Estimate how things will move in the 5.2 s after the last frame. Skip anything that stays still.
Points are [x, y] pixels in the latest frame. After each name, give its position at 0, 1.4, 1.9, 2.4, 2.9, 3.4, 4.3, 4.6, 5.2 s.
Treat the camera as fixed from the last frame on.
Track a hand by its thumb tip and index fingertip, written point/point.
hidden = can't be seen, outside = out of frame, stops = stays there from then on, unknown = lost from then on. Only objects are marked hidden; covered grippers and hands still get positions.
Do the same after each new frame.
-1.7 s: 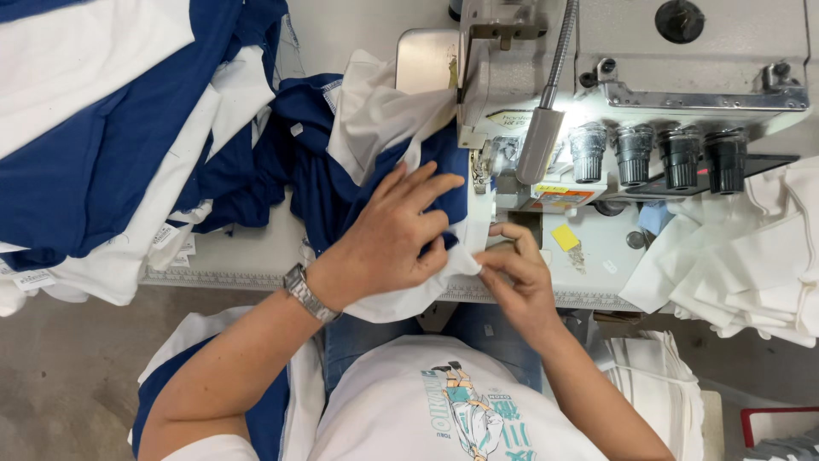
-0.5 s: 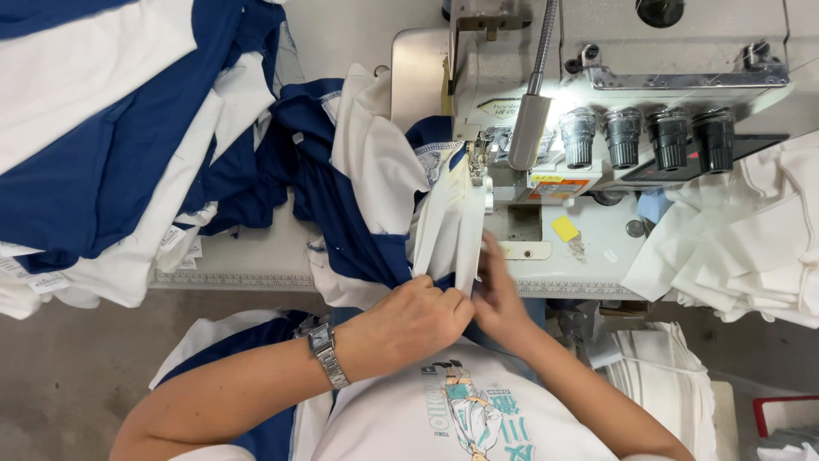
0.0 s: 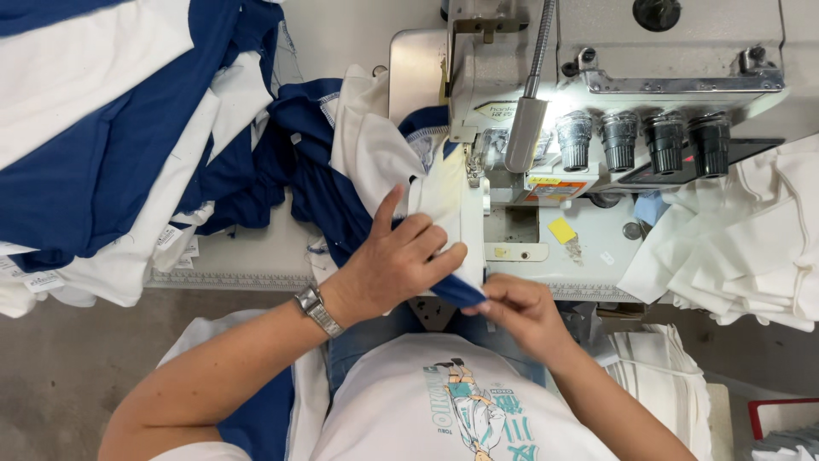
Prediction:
navy and white shirt: [377, 192] [357, 201] [345, 160] [326, 187] [329, 192] [385, 192] [376, 162] stops
left hand: [450, 245]/[448, 263] [326, 289]/[329, 297] [247, 295]/[253, 299] [203, 264]/[194, 302] [236, 319]/[219, 345] [349, 230]/[293, 232] [456, 246]/[435, 245] [457, 233]/[461, 227] [465, 215]/[471, 208]
right hand: [479, 310]/[468, 310] [484, 242]/[487, 210] [362, 243]/[340, 217] [421, 241]/[409, 223] [425, 230]/[428, 225] [471, 278]/[459, 273] [470, 300]/[461, 295] [486, 286]/[474, 285] [476, 289]/[469, 279]

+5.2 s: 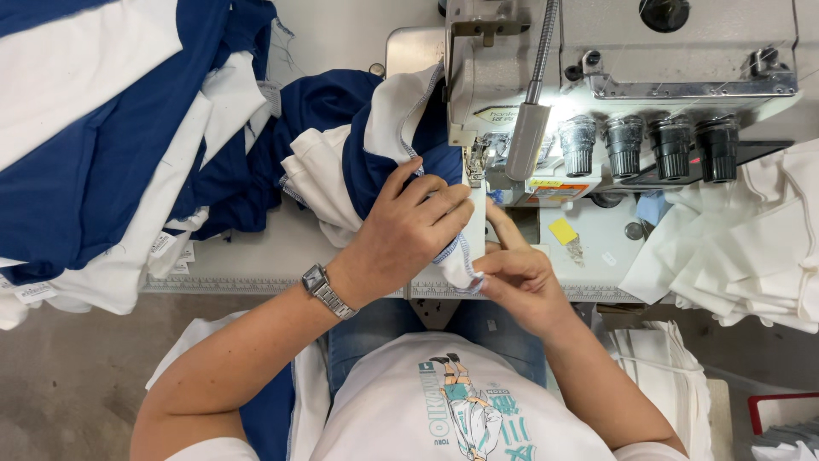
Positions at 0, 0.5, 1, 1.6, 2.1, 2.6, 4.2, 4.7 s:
navy and white shirt: [365, 164] [363, 165] [365, 168] [365, 162] [365, 154] [337, 133] outside outside
navy and white shirt: [92, 122] [92, 122] [92, 122] [92, 122] [92, 122] [92, 122] hidden [159, 125]
left hand: [462, 217]/[469, 211] [447, 238]/[468, 229] [464, 287]/[457, 287] [461, 222]/[462, 212] [437, 208]/[452, 216] [407, 166]/[427, 154] outside [116, 294]/[129, 274]
right hand: [474, 292]/[467, 282] [469, 268]/[462, 258] [474, 273]/[460, 265] [471, 277]/[462, 273] [462, 257]/[457, 256] [453, 269]/[447, 234] outside [323, 320]/[313, 317]

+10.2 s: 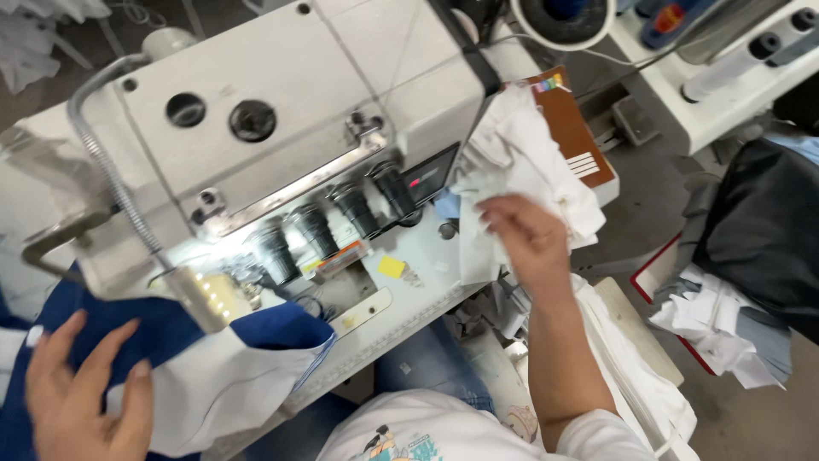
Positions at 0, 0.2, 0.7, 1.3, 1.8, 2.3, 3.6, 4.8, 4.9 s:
navy and white shirt: [173, 359] [174, 354] [89, 379] [49, 437] stops
white fabric collar band: hidden [519, 150] [556, 185] [326, 429] [303, 438] [318, 457] [306, 460] [259, 319] [264, 318]
left hand: [138, 370]/[127, 336] [142, 376]/[123, 343] [228, 409]/[246, 384] [317, 415]/[314, 385] [295, 424]/[286, 421] [296, 445]/[308, 414] [277, 458]/[289, 432] [209, 299]/[205, 300] [209, 311]/[209, 309]
right hand: [496, 223]/[481, 216] [527, 153]/[519, 142] [565, 185]/[564, 172] [313, 407]/[307, 409] [301, 429]/[302, 423] [340, 409]/[341, 395] [327, 417]/[327, 407] [313, 330]/[310, 334] [322, 342]/[324, 346]

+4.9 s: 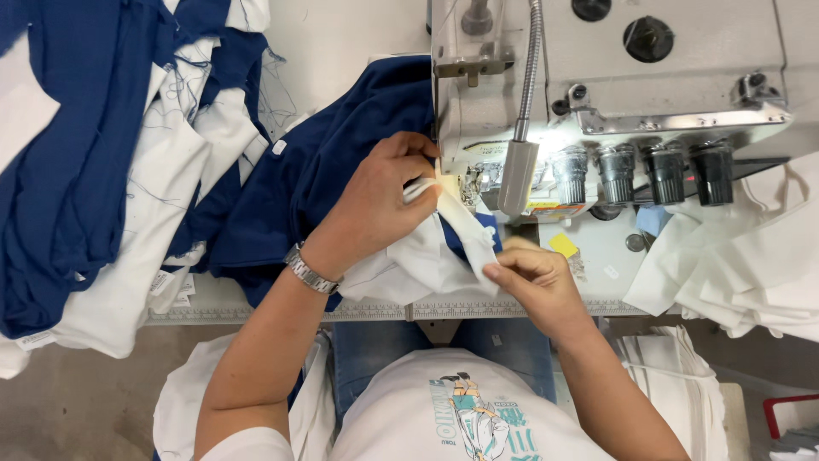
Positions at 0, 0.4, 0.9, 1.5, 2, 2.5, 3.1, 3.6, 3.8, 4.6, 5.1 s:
navy and white shirt: [326, 179] [326, 179] [326, 179] [326, 179] [337, 172] [346, 181] [337, 246] [337, 246] [337, 246] [322, 217] [271, 341]
white fabric collar band: [461, 227] [464, 249] [471, 250] [465, 259] [451, 246] [430, 253] [456, 278] [461, 318] [468, 336] [484, 330] [443, 300]
left hand: [434, 196]/[433, 194] [436, 176]/[434, 179] [421, 165]/[429, 156] [416, 173]/[426, 157] [420, 150]/[427, 143] [404, 289]/[380, 220] [448, 384]/[438, 381] [441, 448]/[453, 357] outside [414, 297]/[402, 303] [384, 405]/[373, 426]
right hand: [488, 275]/[486, 279] [491, 278]/[491, 301] [496, 265]/[496, 291] [482, 266]/[481, 301] [467, 265]/[470, 294] [491, 266]/[492, 258] [464, 379]/[448, 364] [477, 446]/[459, 440] [479, 389]/[447, 344] outside/[479, 456] [429, 416]/[441, 422]

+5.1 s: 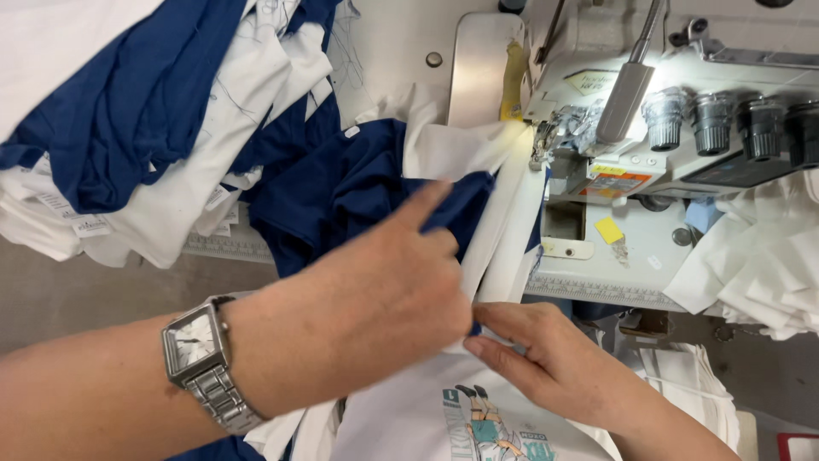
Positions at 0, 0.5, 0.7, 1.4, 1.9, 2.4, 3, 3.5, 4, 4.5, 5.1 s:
navy and white shirt: [371, 192] [373, 211] [379, 205] [400, 164] [394, 169] [413, 154] [406, 155] [403, 166] [421, 205] [381, 198] [395, 183]
white fabric collar band: [503, 230] [509, 242] [474, 234] [528, 212] [522, 204] [528, 200] [525, 199] [526, 183] [532, 178] [501, 225] [517, 218]
left hand: [435, 320]/[419, 340] [409, 355]/[397, 370] [363, 354]/[333, 373] [449, 256]/[429, 254] [489, 247]/[483, 226] [494, 229]/[484, 218] [477, 207]/[478, 201] [476, 176]/[479, 169] [522, 172]/[478, 174] [472, 310]/[472, 328] [491, 237]/[504, 249]
right hand: [472, 346]/[479, 359] [495, 346]/[451, 337] [516, 255]/[474, 278] [528, 318]/[512, 309] [519, 308]/[506, 305] [530, 282]/[518, 282] [529, 265]/[520, 254] [526, 227]/[518, 220] [491, 274]/[479, 272] [477, 297]/[465, 276] [515, 312]/[505, 314]

